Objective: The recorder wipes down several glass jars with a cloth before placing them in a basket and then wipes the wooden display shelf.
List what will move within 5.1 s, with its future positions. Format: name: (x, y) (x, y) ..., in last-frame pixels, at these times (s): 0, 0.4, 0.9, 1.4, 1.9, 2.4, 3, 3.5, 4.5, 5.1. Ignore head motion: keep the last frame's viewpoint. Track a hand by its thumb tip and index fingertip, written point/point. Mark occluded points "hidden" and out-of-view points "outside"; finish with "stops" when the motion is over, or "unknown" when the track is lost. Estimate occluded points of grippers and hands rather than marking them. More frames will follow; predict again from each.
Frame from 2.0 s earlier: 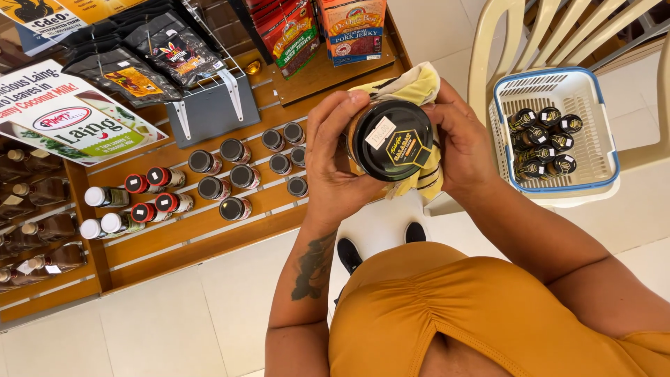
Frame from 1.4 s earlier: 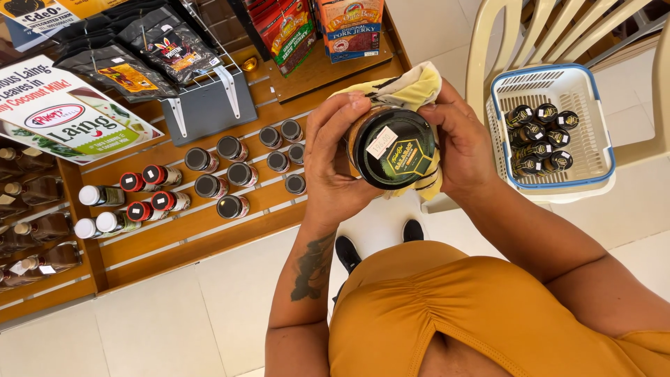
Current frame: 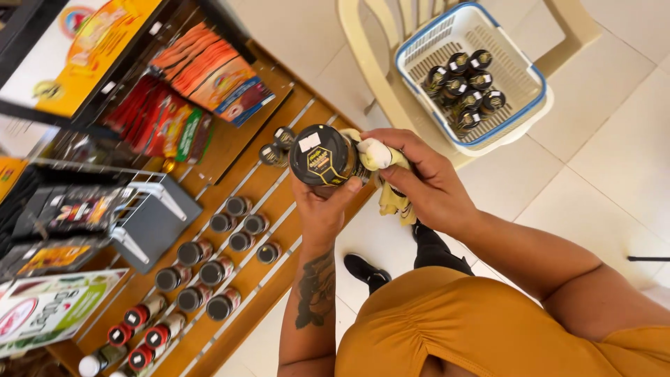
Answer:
yellow striped cloth: (389, 178) (501, 123) (537, 89) (516, 67) (495, 72) (484, 82) (492, 94) (496, 103) (361, 177) (363, 177)
glass jar with black lid: (325, 157) (466, 96) (509, 64) (488, 46) (474, 49) (462, 67) (454, 60) stops
glass jar with black lid: (272, 155) (272, 155) (272, 155) (272, 155) (272, 155) (272, 155) (272, 155) (272, 155) (272, 155) (304, 149)
left hand: (359, 184)/(315, 143) (490, 136)/(451, 79) (513, 96)/(493, 54) (491, 71)/(473, 39) (479, 69)/(461, 45) (467, 84)/(448, 67) (467, 82)/(444, 61) (491, 96)/(485, 74) (322, 166)/(298, 169) (326, 153)/(297, 150)
right hand: (384, 170)/(369, 142) (513, 106)/(507, 83) (546, 74)/(541, 60) (522, 53)/(518, 44) (498, 58)/(495, 51) (484, 69)/(478, 64) (499, 81)/(497, 76) (499, 99)/(497, 91) (362, 165)/(360, 157) (366, 164)/(366, 156)

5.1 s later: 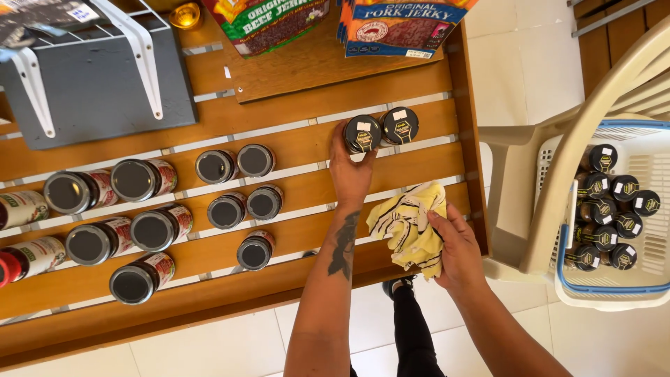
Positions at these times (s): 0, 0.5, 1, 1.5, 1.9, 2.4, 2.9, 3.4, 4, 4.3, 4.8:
yellow striped cloth: (412, 225) (454, 237) (658, 267) hidden hidden hidden hidden hidden hidden hidden hidden
glass jar with black lid: (361, 135) (377, 205) (456, 373) outside outside hidden hidden hidden hidden hidden hidden
left hand: (376, 151)/(344, 122) (397, 219)/(356, 180) (479, 346)/(406, 272) outside outside unknown
right hand: (431, 216)/(431, 200) (487, 225)/(482, 198) outside unknown

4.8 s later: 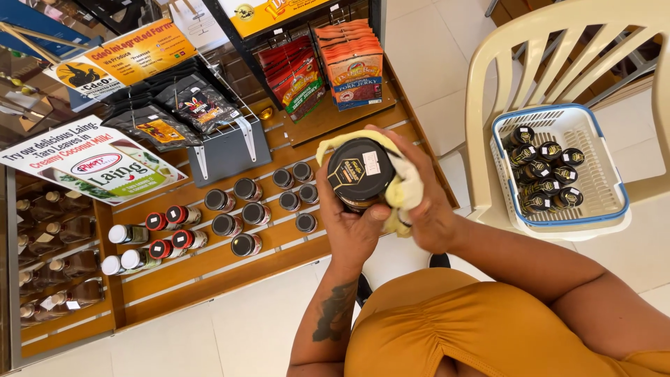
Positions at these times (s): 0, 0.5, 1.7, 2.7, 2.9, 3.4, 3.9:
yellow striped cloth: (401, 183) (405, 188) (393, 163) (411, 156) (391, 132) (418, 161) (417, 170)
glass jar with black lid: (360, 173) (360, 181) (352, 160) (370, 169) (380, 177) (375, 173) (373, 173)
left hand: (387, 216)/(341, 152) (388, 216)/(338, 155) (342, 183)/(328, 138) (424, 211)/(350, 139) (424, 198)/(358, 149) (417, 182)/(344, 139) (419, 187)/(358, 138)
right hand: (427, 200)/(390, 129) (386, 199)/(381, 137) (412, 162)/(383, 157) (436, 151)/(403, 141) (418, 122)/(380, 134) (415, 115)/(391, 139) (408, 123)/(386, 142)

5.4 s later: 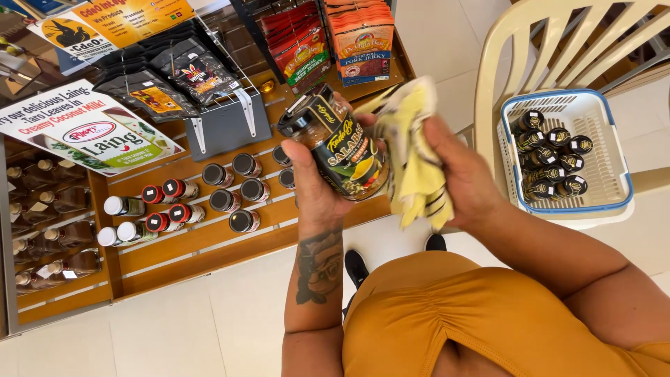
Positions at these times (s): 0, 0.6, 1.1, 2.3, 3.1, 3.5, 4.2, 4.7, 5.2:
yellow striped cloth: (414, 152) (406, 168) (401, 170) (426, 126) (456, 142) (529, 188) outside (662, 189) (626, 170)
glass jar with black lid: (337, 143) (344, 129) (338, 130) (391, 161) (367, 141) (476, 154) (662, 187) (640, 160) (604, 147)
left hand: (286, 145)/(339, 97) (305, 126)/(321, 92) (290, 123)/(316, 101) (415, 183)/(378, 116) (392, 167)/(359, 118) (506, 187)/(484, 124) (663, 209)/(661, 162) (635, 172)/(640, 142) (603, 160)/(601, 124)
right hand: (429, 122)/(382, 108) (421, 140)/(399, 124) (415, 147)/(396, 125) (435, 106)/(403, 99) (479, 111)/(448, 110) (544, 176)/(530, 147) outside (668, 181)/(660, 167) (630, 164)/(624, 151)

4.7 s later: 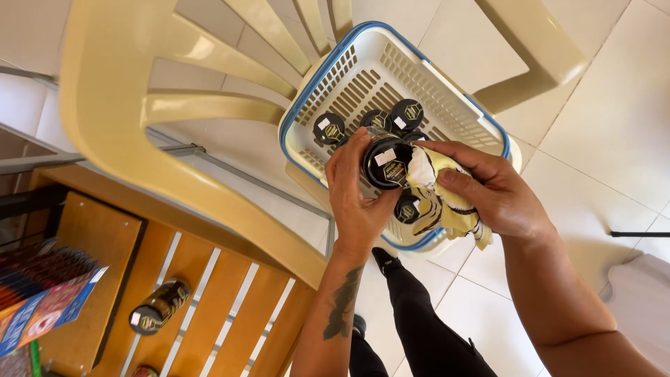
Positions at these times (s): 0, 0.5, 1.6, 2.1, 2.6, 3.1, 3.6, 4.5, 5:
yellow striped cloth: (445, 194) (401, 136) (396, 148) (386, 211) (295, 372) (278, 365) (275, 358) outside outside
glass jar with black lid: (389, 163) (358, 103) (351, 108) (327, 133) stops
glass jar with black lid: (159, 307) (159, 307) (159, 307) (159, 307) (159, 307) (159, 307) (196, 302) outside outside
left hand: (403, 168)/(367, 136) (376, 112)/(325, 79) (360, 128)/(329, 97) (364, 219)/(344, 189) outside (199, 366)/(178, 366) (206, 309)/(166, 319) outside outside
right hand: (444, 175)/(423, 145) (399, 122)/(381, 97) (389, 125)/(376, 113) (397, 182)/(382, 172) (310, 341)/(292, 305) (273, 364)/(263, 328) (272, 358)/(263, 321) outside outside

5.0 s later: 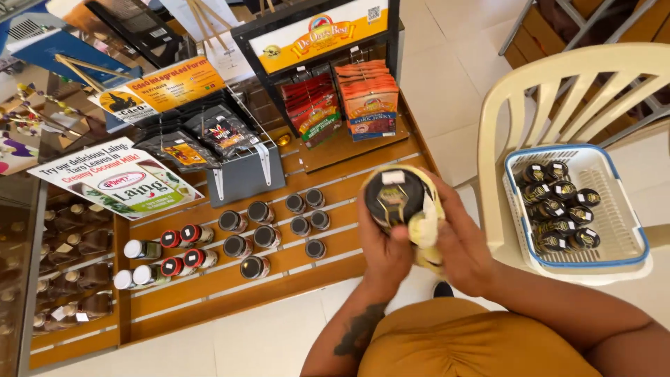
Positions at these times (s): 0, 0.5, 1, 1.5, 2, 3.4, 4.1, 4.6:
yellow striped cloth: (425, 218) (426, 174) (427, 195) (406, 172) (410, 173) (421, 177) (443, 170) (421, 161)
glass jar with black lid: (396, 198) (389, 174) (355, 160) (363, 151) (367, 149) (375, 156) (398, 180) (411, 195)
left hand: (403, 239)/(385, 177) (392, 191)/(382, 153) (325, 160)/(343, 129) (346, 164)/(359, 135) (395, 174)/(362, 137) (417, 194)/(373, 138) (419, 201)/(392, 150) (429, 212)/(408, 154)
right hand: (442, 224)/(424, 174) (431, 134)/(410, 152) (414, 222)/(384, 194) (419, 163)/(400, 127) (428, 166)/(413, 133) (432, 165)/(413, 156) (456, 177)/(425, 169) (437, 172)/(415, 176)

